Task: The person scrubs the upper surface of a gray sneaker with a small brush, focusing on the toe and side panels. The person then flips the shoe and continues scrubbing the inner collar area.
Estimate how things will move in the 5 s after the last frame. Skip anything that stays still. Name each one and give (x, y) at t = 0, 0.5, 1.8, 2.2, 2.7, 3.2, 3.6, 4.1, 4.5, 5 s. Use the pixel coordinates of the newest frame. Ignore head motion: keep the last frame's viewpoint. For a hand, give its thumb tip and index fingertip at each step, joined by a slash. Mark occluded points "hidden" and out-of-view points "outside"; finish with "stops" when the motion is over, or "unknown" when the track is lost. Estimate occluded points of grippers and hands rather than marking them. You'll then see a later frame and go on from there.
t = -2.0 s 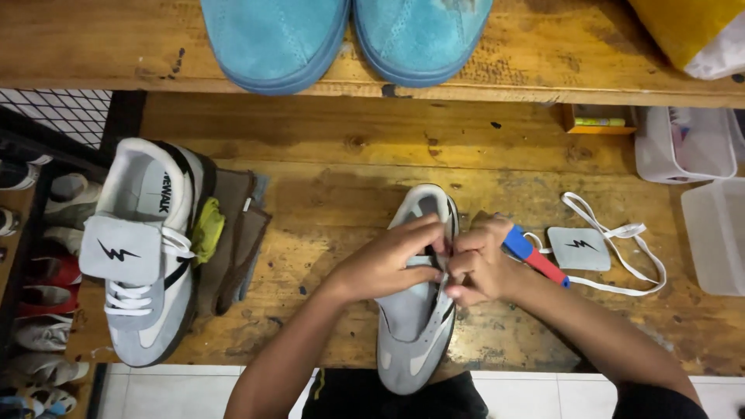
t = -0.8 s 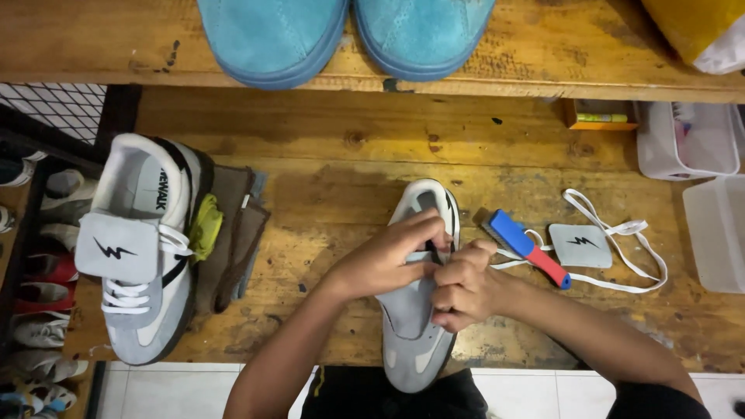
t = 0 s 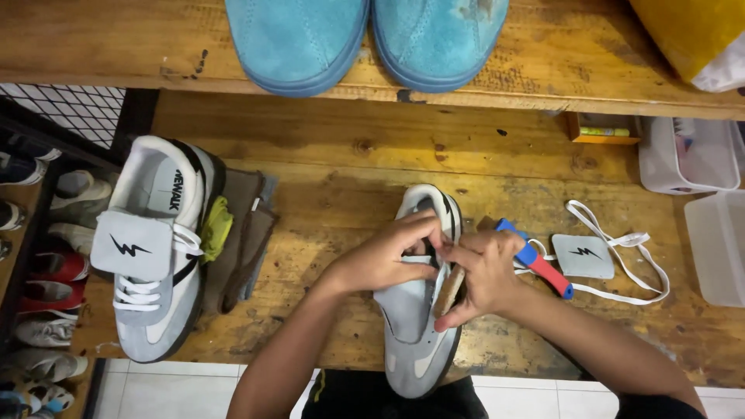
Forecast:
small tan scrubbing block: (448, 291) (442, 295) (435, 306) (431, 317) (437, 302) (466, 288) (448, 289) (446, 293) (450, 288) (440, 318)
right hand: (439, 337)/(447, 258) (432, 346)/(431, 242) (415, 338)/(421, 260) (411, 341)/(422, 277) (418, 329)/(430, 261) (438, 322)/(453, 259) (435, 323)/(440, 248) (438, 325)/(455, 274) (438, 319)/(458, 273) (429, 337)/(443, 304)

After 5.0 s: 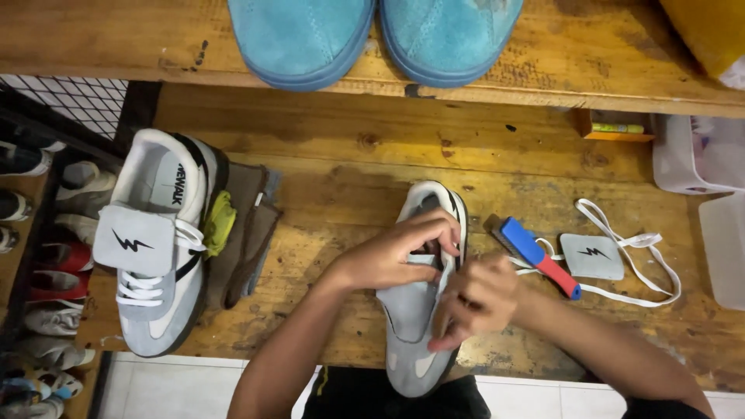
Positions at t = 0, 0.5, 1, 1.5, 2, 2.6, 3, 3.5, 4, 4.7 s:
small tan scrubbing block: (442, 318) (446, 300) (458, 283) (437, 332) (448, 308) (448, 304) (436, 330) (454, 292) (469, 245) (472, 246)
left hand: (447, 276)/(449, 253) (448, 277)/(450, 254) (449, 277)/(450, 255) (450, 276)/(453, 254) (446, 277)/(453, 256) (450, 278)/(454, 254) (448, 276)/(452, 253) (451, 274)/(453, 250) (451, 276)/(454, 246) (456, 313)/(433, 264)
right hand: (431, 337)/(446, 304) (434, 322)/(456, 280) (440, 312)/(457, 290) (431, 338)/(452, 311) (443, 326)/(464, 297) (438, 326)/(459, 289) (431, 346)/(451, 321) (443, 318)/(456, 291) (471, 277)/(469, 225) (484, 274)/(470, 226)

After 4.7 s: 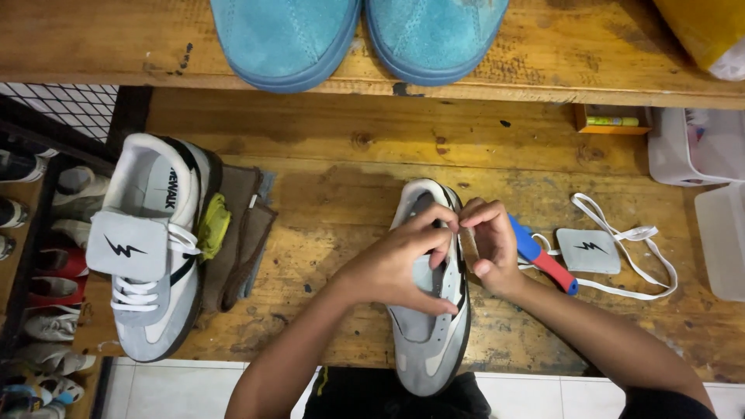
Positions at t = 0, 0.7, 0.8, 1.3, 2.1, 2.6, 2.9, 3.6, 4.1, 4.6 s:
unlaced gray sneaker: (428, 287) (428, 290) (427, 290) (427, 290) (413, 291) stops
small tan scrubbing block: (469, 246) (465, 249) (464, 249) (465, 250) (455, 296) (452, 290) (455, 283) (466, 265) (448, 296) (437, 315)
left hand: (454, 314)/(429, 266) (450, 286)/(425, 272) (450, 287)/(425, 275) (446, 275)/(425, 279) (441, 282)/(428, 281) (438, 283)/(424, 281) (440, 282)/(426, 283) (441, 280)/(420, 283) (442, 280)/(425, 283) (443, 282)/(427, 284)
right hand: (481, 274)/(467, 225) (471, 278)/(465, 226) (470, 281)/(465, 226) (469, 284)/(469, 229) (444, 321)/(477, 277) (443, 317)/(474, 286) (446, 310)/(470, 284) (456, 289)/(484, 254) (433, 316)/(463, 296) (429, 331)/(459, 296)

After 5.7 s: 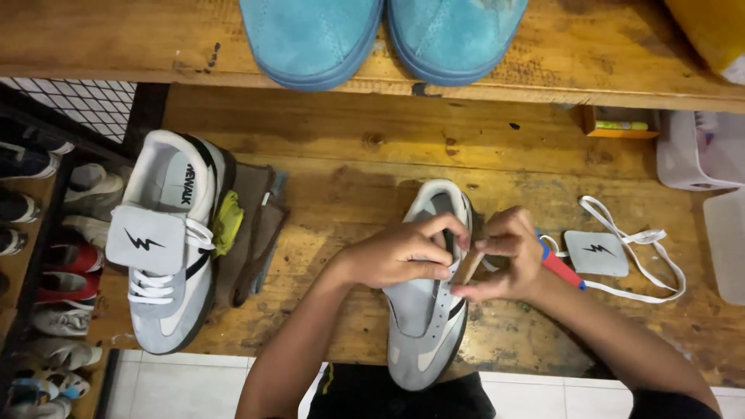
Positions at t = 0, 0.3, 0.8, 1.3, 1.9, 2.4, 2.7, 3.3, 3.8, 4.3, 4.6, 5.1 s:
unlaced gray sneaker: (427, 286) (425, 288) (423, 287) (425, 289) (428, 286) (426, 286) (426, 285) (422, 286) (412, 264) (402, 228) (408, 227) (399, 233)
small tan scrubbing block: (468, 267) (473, 257) (494, 233) (464, 289) (447, 290) (445, 293) (448, 294) (443, 298) (440, 277) (438, 249) (442, 246) (430, 249)
left hand: (453, 276)/(434, 279) (450, 274)/(434, 278) (446, 271)/(424, 274) (448, 276)/(431, 277) (451, 267)/(436, 274) (451, 267)/(437, 274) (451, 267)/(440, 271) (447, 274)/(429, 268) (435, 237)/(421, 238) (428, 215)/(416, 217) (431, 213)/(433, 198) (385, 181)/(412, 134)
right hand: (452, 303)/(475, 270) (460, 278)/(488, 239) (524, 254)/(478, 218) (457, 318)/(460, 265) (447, 300)/(445, 290) (447, 306)/(443, 287) (449, 304)/(445, 286) (449, 309)/(442, 287) (450, 279)/(444, 266) (440, 255)/(444, 244) (441, 254)/(446, 242) (430, 257)/(432, 246)

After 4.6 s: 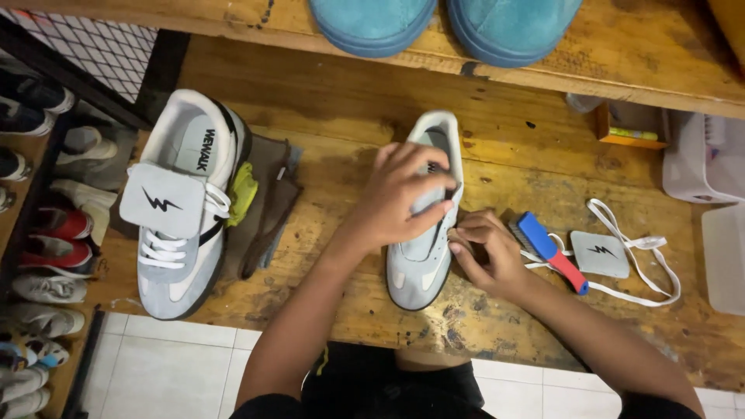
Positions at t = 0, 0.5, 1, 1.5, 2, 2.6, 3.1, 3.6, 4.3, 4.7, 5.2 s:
small tan scrubbing block: (453, 236) (441, 239) (445, 235) (440, 236) (450, 231) (435, 247) (441, 241) (428, 260) (422, 271) (431, 256) (411, 281)
left hand: (448, 202)/(451, 187) (409, 165)/(437, 122) (414, 208)/(430, 153) (417, 196)/(429, 162) (418, 196)/(428, 173) (416, 193)/(425, 172) (418, 194)/(423, 175) (417, 193)/(419, 175) (420, 194)/(419, 177) (418, 188)/(418, 177) (401, 173)/(390, 181)
right hand: (451, 245)/(457, 233) (440, 247)/(442, 236) (449, 240)/(445, 227) (444, 244)/(440, 232) (450, 246)/(453, 239) (438, 250)/(436, 243) (447, 242)/(451, 234) (433, 261)/(435, 256) (428, 277)/(422, 272) (434, 261)/(432, 254) (416, 298)/(433, 311)

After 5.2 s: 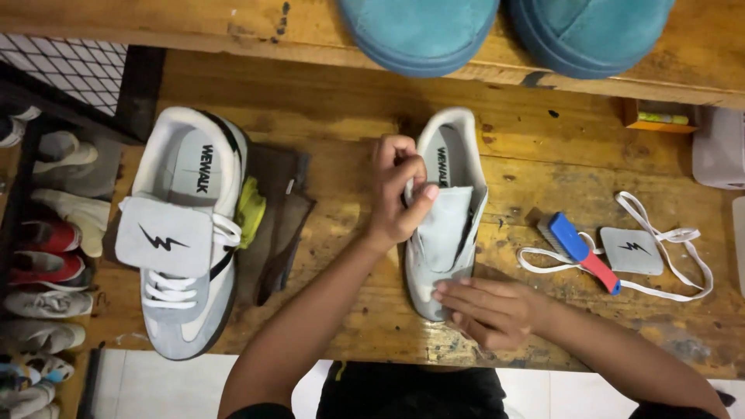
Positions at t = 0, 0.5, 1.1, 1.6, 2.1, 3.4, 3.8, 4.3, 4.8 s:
unlaced gray sneaker: (445, 218) (414, 187) (416, 187) (414, 187) (415, 185) (424, 201) (440, 260) (429, 258) (424, 255)
small tan scrubbing block: (441, 296) (466, 252) (459, 258) (456, 267) (453, 265) (502, 202) (500, 204) (494, 204) (490, 207)
left hand: (431, 185)/(414, 190) (406, 162)/(380, 171) (420, 188)/(406, 173) (415, 175)/(398, 182) (420, 177)/(402, 182) (438, 247)/(425, 252) (470, 287)/(435, 292) (435, 282)/(458, 251) (416, 238)/(455, 230)
right hand: (448, 314)/(467, 328) (471, 260)/(466, 250) (464, 259)/(455, 256) (460, 268)/(453, 264) (460, 269)/(450, 270) (502, 217)/(505, 210) (506, 217)/(509, 203) (492, 211)/(496, 201) (488, 211)/(493, 199)

